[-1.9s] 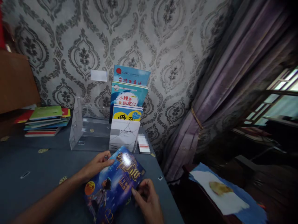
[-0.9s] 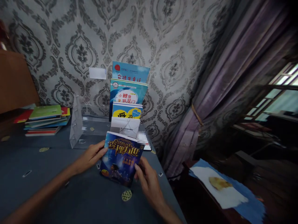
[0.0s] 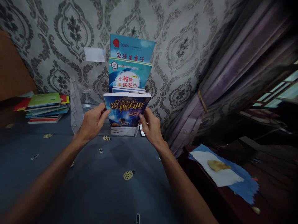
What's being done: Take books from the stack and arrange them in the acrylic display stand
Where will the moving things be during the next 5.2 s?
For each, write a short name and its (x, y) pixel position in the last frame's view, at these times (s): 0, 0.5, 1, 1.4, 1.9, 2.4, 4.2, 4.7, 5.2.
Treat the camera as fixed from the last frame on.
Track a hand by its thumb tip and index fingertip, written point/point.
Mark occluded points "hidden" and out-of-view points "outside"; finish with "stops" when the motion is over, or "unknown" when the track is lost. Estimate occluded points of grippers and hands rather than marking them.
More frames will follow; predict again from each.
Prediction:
dark blue book with gold title: (126, 111) (127, 115) (126, 112) (126, 112) (125, 112) (126, 114) (124, 121) stops
left hand: (109, 110)/(107, 115) (111, 113)/(109, 117) (112, 113)/(110, 112) (112, 112)/(111, 110) (111, 113)/(111, 111) (112, 114)/(112, 112) (113, 120)/(112, 117) (114, 121)/(114, 118) (114, 121)/(114, 119)
right hand: (140, 115)/(137, 108) (140, 120)/(137, 118) (139, 117)/(136, 114) (139, 116)/(136, 113) (139, 116)/(135, 113) (140, 118)/(136, 115) (135, 123)/(136, 120) (135, 121)/(135, 116) (134, 120)/(137, 115)

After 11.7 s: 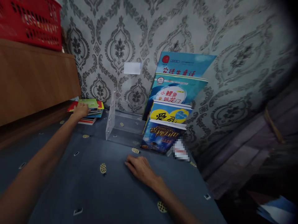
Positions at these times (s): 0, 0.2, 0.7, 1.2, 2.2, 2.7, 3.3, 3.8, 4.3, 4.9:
green book with girl on cover: (89, 103) (88, 103) (89, 103) (89, 103) (84, 107) (85, 115) (85, 126) (83, 139) (85, 144) (105, 172)
left hand: (92, 109)/(89, 108) (94, 109)/(88, 107) (89, 113)/(86, 111) (92, 112)/(90, 109) (86, 112)/(90, 108) (89, 124)/(91, 117) (87, 137)/(91, 129) (83, 147)/(88, 142) (88, 132)/(86, 130) (94, 159)/(89, 157)
right hand: (126, 163)/(128, 166) (127, 161)/(128, 166) (127, 161)/(128, 166) (127, 161)/(128, 166) (127, 162)/(128, 166) (127, 161)/(129, 166) (127, 162)/(128, 166) (127, 162)/(128, 166) (127, 162)/(128, 166) (132, 160)/(130, 163)

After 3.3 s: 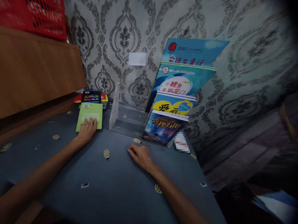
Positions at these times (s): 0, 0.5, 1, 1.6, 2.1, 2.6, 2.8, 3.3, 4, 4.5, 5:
green book with girl on cover: (90, 116) (89, 128) (91, 133) (108, 157) (143, 172) (145, 173) (145, 173) (143, 174) (145, 174) (146, 174) (147, 175)
left hand: (92, 126)/(96, 120) (89, 135)/(94, 131) (93, 122)/(92, 121) (99, 145)/(94, 144) (121, 168)/(119, 167) (148, 174)/(148, 162) (136, 166)/(136, 155) (130, 161)/(131, 154) (131, 162)/(130, 153) (137, 162)/(141, 155) (158, 170)/(163, 163)
right hand: (129, 150)/(130, 153) (129, 150)/(130, 154) (129, 150)/(130, 154) (134, 148)/(132, 151) (155, 160)/(152, 158) (155, 163)/(151, 157) (155, 162)/(151, 156) (131, 166)/(129, 153) (160, 166)/(154, 157) (166, 164)/(158, 156) (171, 158)/(162, 151)

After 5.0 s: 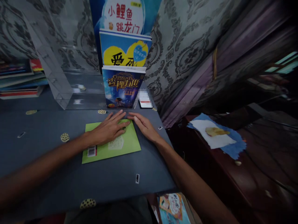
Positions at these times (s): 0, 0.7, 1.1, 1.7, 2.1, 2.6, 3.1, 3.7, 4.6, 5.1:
green book with girl on cover: (112, 140) (113, 137) (112, 139) (112, 138) (112, 139) (111, 139) (112, 138) (111, 132) (110, 133) (115, 139)
left hand: (125, 131)/(130, 123) (133, 154)/(142, 148) (105, 134)/(111, 123) (75, 152)/(89, 139) (73, 175)/(88, 164) (77, 171)/(89, 165) (105, 158)/(106, 146) (94, 148)/(109, 139) (90, 128)/(93, 131) (95, 133)/(97, 135)
right hand: (133, 117)/(127, 113) (132, 117)/(126, 114) (128, 125)/(124, 117) (126, 128)/(123, 120) (126, 128)/(122, 121) (90, 185)/(89, 150) (126, 137)/(124, 124) (139, 130)/(128, 127) (130, 128)/(128, 117) (127, 131)/(128, 122)

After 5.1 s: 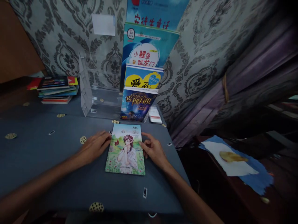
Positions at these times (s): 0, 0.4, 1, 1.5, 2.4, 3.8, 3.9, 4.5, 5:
left hand: (110, 139)/(110, 141) (113, 134)/(116, 131) (114, 136)/(116, 132) (114, 136)/(116, 132) (130, 140)/(139, 140) (115, 171)/(135, 180) (112, 172)/(131, 180) (97, 170)/(104, 175) (106, 154)/(113, 156)
right hand: (138, 141)/(138, 134) (128, 140)/(125, 132) (113, 139)/(115, 124) (143, 128)/(139, 121) (143, 128)/(139, 121) (140, 130)/(137, 122) (140, 131)/(137, 122) (85, 187)/(90, 153) (127, 166)/(127, 148)

